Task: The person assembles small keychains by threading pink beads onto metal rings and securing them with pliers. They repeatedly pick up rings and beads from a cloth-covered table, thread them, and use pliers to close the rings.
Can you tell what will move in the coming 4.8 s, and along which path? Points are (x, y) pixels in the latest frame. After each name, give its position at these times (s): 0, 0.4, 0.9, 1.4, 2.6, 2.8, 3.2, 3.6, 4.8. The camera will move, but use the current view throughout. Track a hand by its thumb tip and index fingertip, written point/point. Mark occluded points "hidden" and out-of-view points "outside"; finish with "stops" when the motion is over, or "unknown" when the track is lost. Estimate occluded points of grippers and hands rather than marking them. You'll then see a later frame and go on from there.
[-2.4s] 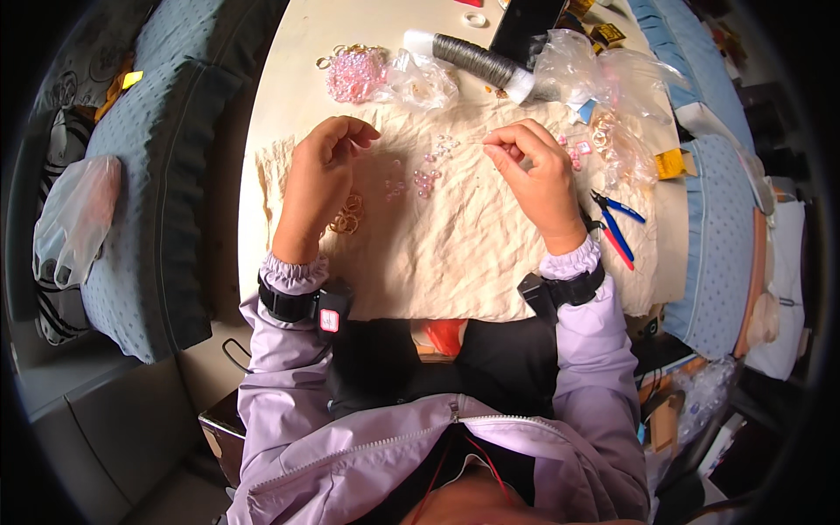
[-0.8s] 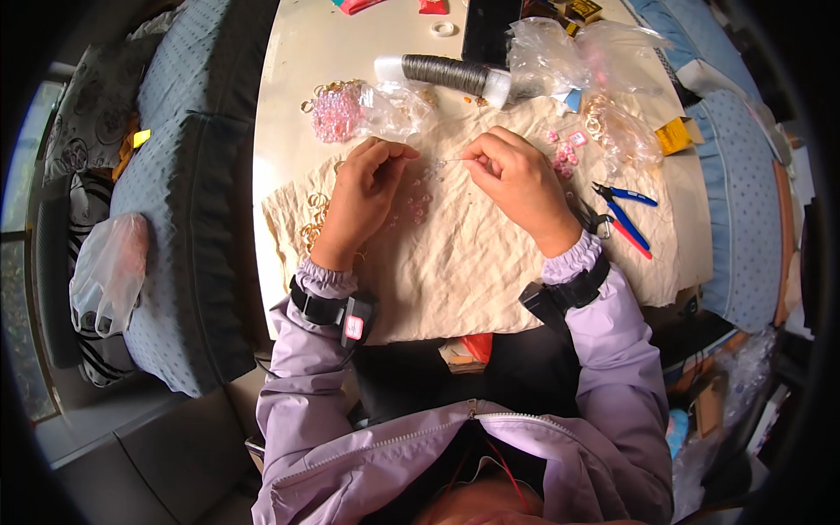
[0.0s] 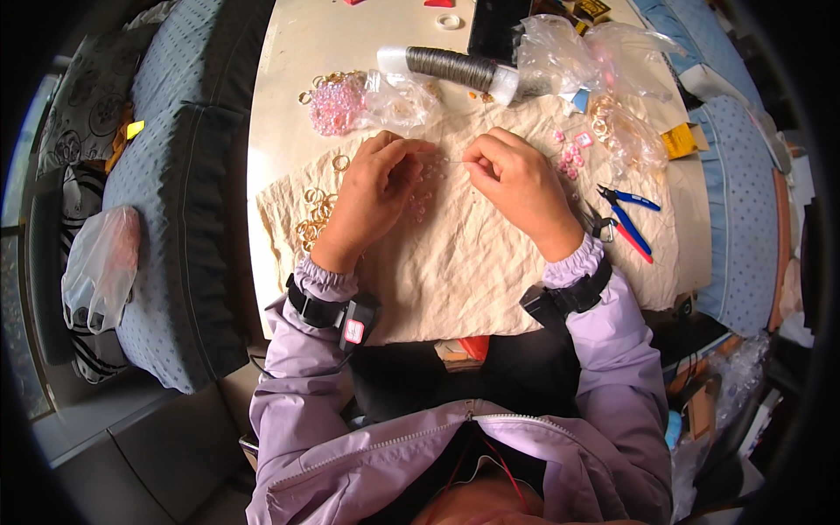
thin beading wire with threaded beads: (461, 161) (460, 159) (468, 152) (469, 173) (461, 181) (462, 182) (454, 183) (448, 183) (467, 180)
left hand: (418, 169)/(430, 151) (418, 168)/(430, 158) (432, 192)/(454, 161) (383, 171)/(396, 166) (416, 192)/(428, 184) (419, 191)/(429, 181) (427, 193)/(433, 179) (433, 191)/(430, 182) (434, 196)/(434, 187)
right hand: (472, 162)/(477, 159) (470, 161)/(478, 160) (477, 155)/(483, 151) (480, 172)/(488, 170) (475, 181)/(483, 179) (474, 183)/(482, 180) (466, 183)/(474, 182) (457, 184)/(468, 181) (479, 184)/(485, 178)

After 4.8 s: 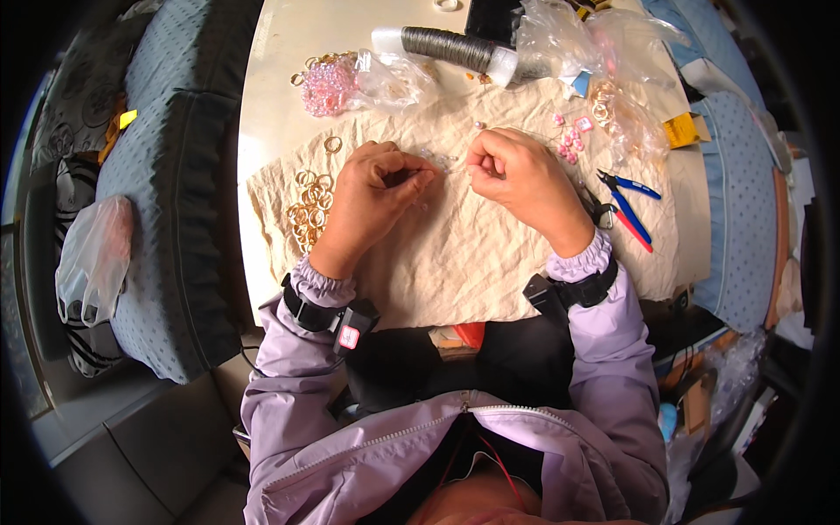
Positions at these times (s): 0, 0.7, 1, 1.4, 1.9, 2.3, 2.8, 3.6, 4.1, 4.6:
thin beading wire with threaded beads: (463, 163) (458, 167) (451, 165) (433, 169) (435, 161) (445, 207) (438, 205) (430, 204) (440, 193) (463, 162)
left hand: (428, 179)/(429, 170) (428, 180)/(431, 169) (427, 181)/(427, 172) (426, 178)/(422, 170) (413, 167)/(411, 162) (402, 224)/(405, 215) (406, 217)/(408, 205) (414, 213)/(411, 204) (404, 211)/(403, 207) (405, 197)/(403, 191)
right hand: (475, 167)/(482, 160) (470, 168)/(482, 165) (464, 165)/(471, 162) (448, 174)/(460, 167) (447, 168)/(452, 162) (458, 206)/(468, 205) (453, 206)/(464, 206) (441, 203)/(447, 198) (446, 193)/(447, 180) (475, 164)/(484, 156)

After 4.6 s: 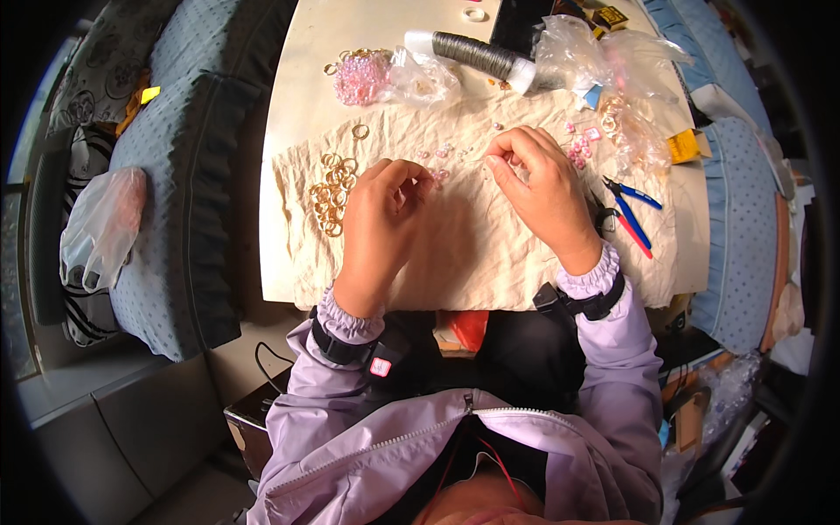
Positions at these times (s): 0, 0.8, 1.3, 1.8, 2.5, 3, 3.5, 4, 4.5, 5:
thin beading wire with threaded beads: (480, 159) (474, 151) (471, 152) (467, 158) (465, 160) (462, 159) (460, 169) (457, 166) stops
left hand: (423, 188)/(422, 182) (441, 173)/(446, 164) (438, 174)/(444, 163) (446, 177)/(448, 165) (437, 174)/(435, 165) (412, 170)/(412, 150) (427, 180)/(426, 168) stops
right hand: (491, 161)/(500, 155) (482, 155)/(490, 150) (479, 156)/(488, 154) (478, 159)/(485, 157) (481, 158)/(476, 150) (470, 167)/(482, 166) (470, 169)/(480, 168) (468, 169)/(474, 168) stops

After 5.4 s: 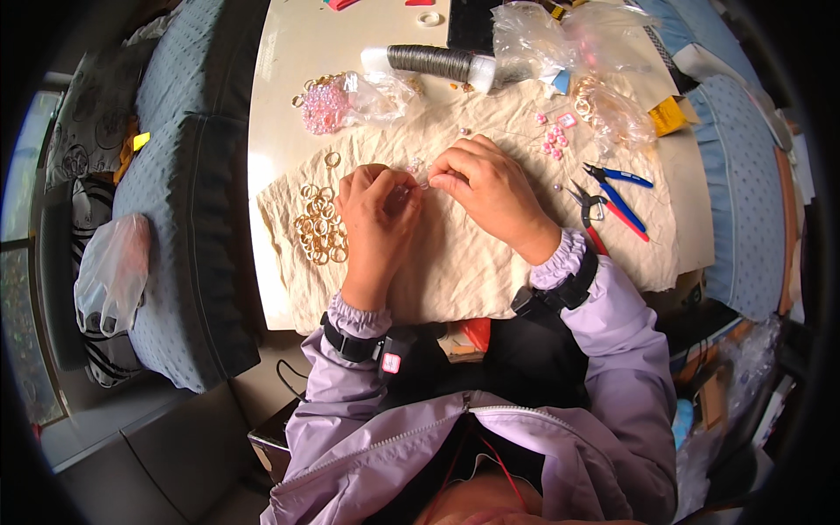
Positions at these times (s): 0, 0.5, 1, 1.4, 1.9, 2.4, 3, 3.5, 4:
thin beading wire with threaded beads: (427, 184) (448, 174) (473, 171) (431, 166) (446, 160) (452, 157) (442, 162) stops
left hand: (416, 197)/(410, 185) (401, 188)/(394, 185) (398, 182)/(392, 183) (409, 187)/(400, 184) (399, 181)/(397, 178) (414, 186)/(416, 173) stops
right hand: (433, 182)/(440, 174) (474, 153)/(459, 144) (502, 131)/(487, 119) (443, 168)/(440, 158) (455, 162)/(461, 157) (461, 158)/(468, 155) (454, 160)/(459, 157) (454, 159)/(458, 155) (446, 164)/(454, 161)

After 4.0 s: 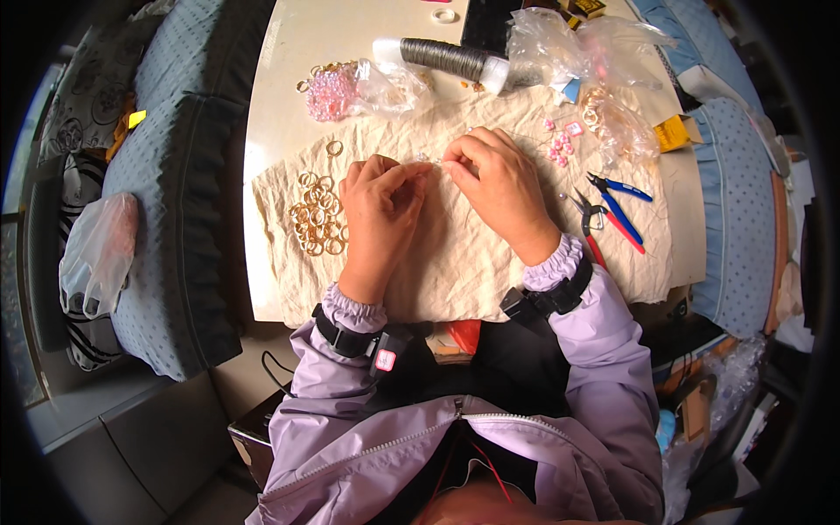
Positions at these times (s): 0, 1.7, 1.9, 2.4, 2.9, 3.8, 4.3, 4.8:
thin beading wire with threaded beads: (440, 161) hidden hidden (452, 165) (457, 174) (440, 192) stops
large pink bead: hidden hidden hidden (420, 150) (425, 188) (431, 191) (439, 191) (446, 187)
left hand: (420, 181)/(425, 168) (535, 156)/(538, 150) (535, 159)/(538, 148) (432, 153)/(430, 139) (429, 191)/(419, 179) (419, 186)/(424, 174) (423, 190)/(423, 181) (420, 194)/(416, 186)
right hand: (450, 162)/(458, 159) (413, 213)/(407, 198) (413, 213)/(406, 198) (457, 179)/(460, 174) (468, 176)/(472, 172) (441, 202)/(448, 187) (443, 198)/(452, 188) (454, 192)/(458, 185)

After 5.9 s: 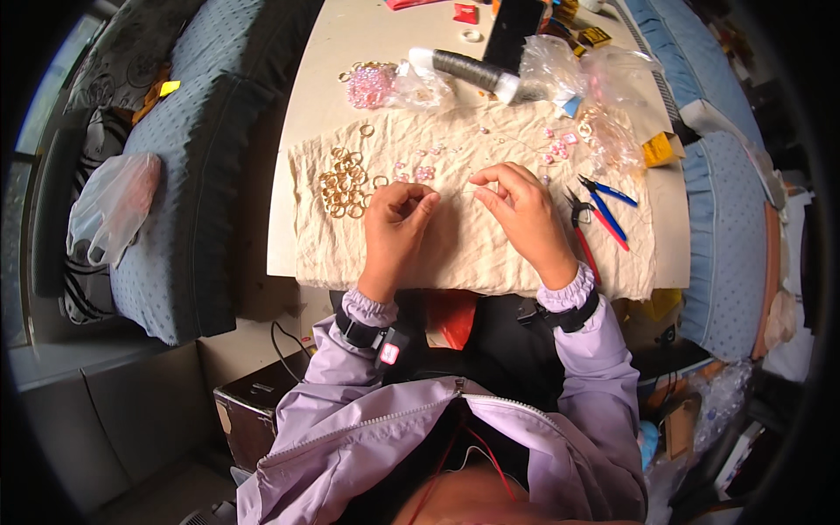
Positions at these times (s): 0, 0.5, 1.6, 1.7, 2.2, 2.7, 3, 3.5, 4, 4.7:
thin beading wire with threaded beads: (470, 192) (443, 192) (445, 181) (462, 165) (473, 155) (458, 168) (460, 169) (480, 156) stops
left hand: (433, 198)/(426, 199) (399, 190)/(396, 182) (371, 182)/(370, 182) (373, 181)/(372, 182) (374, 178)/(372, 178) (373, 176)/(371, 176) (387, 170)/(390, 165) (425, 138)/(437, 135) (424, 151)/(440, 146) (422, 150)/(445, 149)
right hand: (477, 193)/(480, 183) (449, 194)/(457, 189) (452, 183)/(458, 179) (464, 168)/(472, 166) (474, 160)/(480, 157) (460, 172)/(468, 169) (466, 170)/(473, 168) (486, 158)/(495, 154) stops

